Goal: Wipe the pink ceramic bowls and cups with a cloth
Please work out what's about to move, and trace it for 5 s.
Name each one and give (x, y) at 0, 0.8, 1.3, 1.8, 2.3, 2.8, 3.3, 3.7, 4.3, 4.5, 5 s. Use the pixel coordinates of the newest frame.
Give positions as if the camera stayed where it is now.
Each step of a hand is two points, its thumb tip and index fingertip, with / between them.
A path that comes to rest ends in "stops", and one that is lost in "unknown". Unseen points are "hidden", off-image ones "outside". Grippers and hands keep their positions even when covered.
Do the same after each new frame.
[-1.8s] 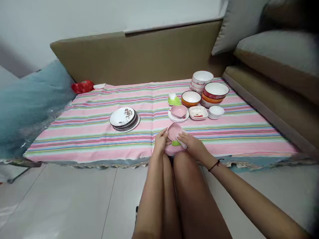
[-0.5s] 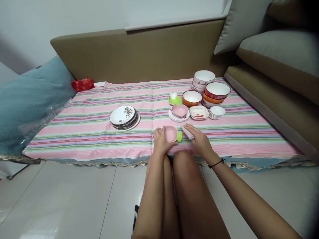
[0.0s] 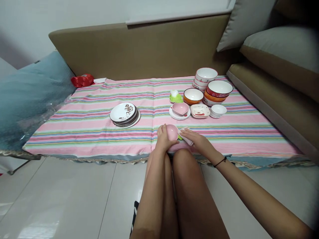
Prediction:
small white cloth: (187, 137) (180, 136) (187, 144) (180, 139) (191, 142) (183, 138) (192, 132) (178, 140) (191, 146) (194, 140) (181, 142)
right hand: (188, 141)/(179, 134) (184, 136)/(174, 131) (189, 147)/(181, 138) (182, 139)/(173, 133) (195, 144)/(185, 137) (187, 140)/(177, 132) (196, 136)/(187, 126) (182, 142)/(173, 140) (197, 149)/(184, 143) (200, 144)/(188, 135) (187, 143)/(175, 136)

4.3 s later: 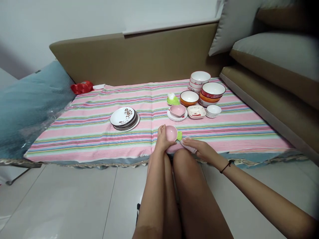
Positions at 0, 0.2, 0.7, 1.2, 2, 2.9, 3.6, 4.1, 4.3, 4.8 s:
small white cloth: (189, 146) (192, 140) (180, 142) (181, 135) (176, 142) (178, 139) (180, 136) (171, 136) (176, 139) (170, 131)
left hand: (176, 144)/(166, 124) (177, 143)/(163, 123) (175, 142)/(164, 123) (172, 140)/(158, 121) (170, 140)/(163, 125) (172, 141)/(166, 129) (166, 133)/(165, 132) (165, 134)/(165, 132) (165, 132)/(166, 130) (164, 132)/(167, 133)
right hand: (195, 149)/(182, 143) (197, 143)/(186, 135) (185, 143)/(174, 137) (188, 138)/(176, 131) (183, 143)/(170, 139) (179, 138)/(176, 139) (181, 135)/(175, 134) (175, 138)/(166, 131) (179, 139)/(172, 136) (173, 134)/(167, 126)

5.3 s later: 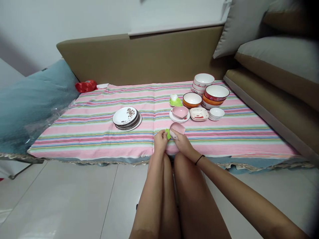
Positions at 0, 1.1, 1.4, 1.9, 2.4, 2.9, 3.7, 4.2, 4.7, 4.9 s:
pink bowl with green leaf handle: (177, 130) (175, 131) (175, 130) (173, 130) (173, 131) (173, 134) stops
small white cloth: (173, 134) (174, 131) (175, 140) (170, 140) (173, 139) (177, 143) (173, 141) (176, 142) (176, 143) (173, 143)
left hand: (166, 133)/(169, 133) (164, 132)/(168, 132) (163, 132)/(166, 132) (164, 132)/(163, 128) (167, 133)/(164, 127) stops
right hand: (174, 137)/(168, 128) (178, 136)/(170, 126) (179, 142)/(168, 135) (171, 139)/(167, 136) (176, 138)/(170, 136) (178, 142)/(171, 138) (174, 141)/(169, 139) (178, 143)/(169, 140) (178, 143)/(170, 139) (175, 144)/(166, 138)

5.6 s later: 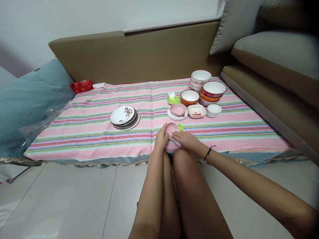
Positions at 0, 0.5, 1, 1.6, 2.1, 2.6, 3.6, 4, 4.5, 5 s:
left hand: (167, 134)/(168, 123) (167, 130)/(170, 128) (166, 129)/(165, 125) (171, 135)/(168, 131) (172, 132)/(171, 137) (169, 132)/(168, 128) (171, 133)/(168, 129) (171, 132)/(167, 127) (170, 132)/(168, 128) (168, 131)/(166, 124)
right hand: (178, 140)/(172, 137) (178, 139)/(172, 135) (178, 137)/(173, 134) (179, 139)/(172, 134) (183, 138)/(174, 133) (180, 139)/(174, 134) (179, 136)/(174, 130) (178, 136)/(172, 132) stops

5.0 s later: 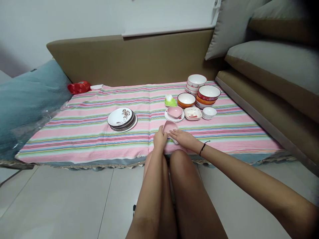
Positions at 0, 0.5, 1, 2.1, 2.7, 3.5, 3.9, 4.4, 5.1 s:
small white cloth: (173, 139) (176, 138) (174, 138) (168, 134) (174, 142) (167, 134) (171, 139) (173, 133) (177, 140)
right hand: (176, 137)/(170, 134) (177, 137)/(172, 133) (176, 137)/(170, 134) (171, 135)/(164, 128) (178, 141)/(170, 144) (168, 137)/(163, 129) (173, 140)/(164, 140) (173, 134)/(167, 134) (177, 138)/(175, 140)

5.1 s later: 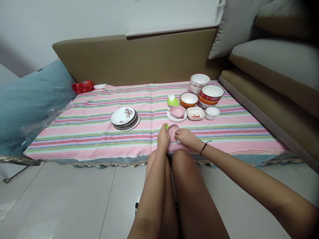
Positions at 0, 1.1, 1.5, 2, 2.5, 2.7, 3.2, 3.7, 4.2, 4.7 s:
small white cloth: (178, 139) (176, 141) (186, 133) (176, 128) (170, 131) (175, 128) (169, 132) (177, 128) (172, 130) (178, 141)
left hand: (166, 130)/(168, 123) (164, 130)/(165, 124) (163, 130)/(163, 124) (162, 130)/(163, 126) (161, 130)/(162, 125) (161, 129)/(162, 125) (160, 130)/(162, 127) (163, 131)/(163, 127) (165, 129)/(167, 125) (164, 129)/(167, 124)
right hand: (179, 138)/(177, 139) (178, 140)/(171, 140) (183, 134)/(180, 130) (174, 131)/(174, 126) (169, 132)/(166, 129) (174, 129)/(172, 123) (169, 134)/(164, 129) (177, 131)/(176, 124) (171, 132)/(168, 128) (179, 140)/(173, 143)

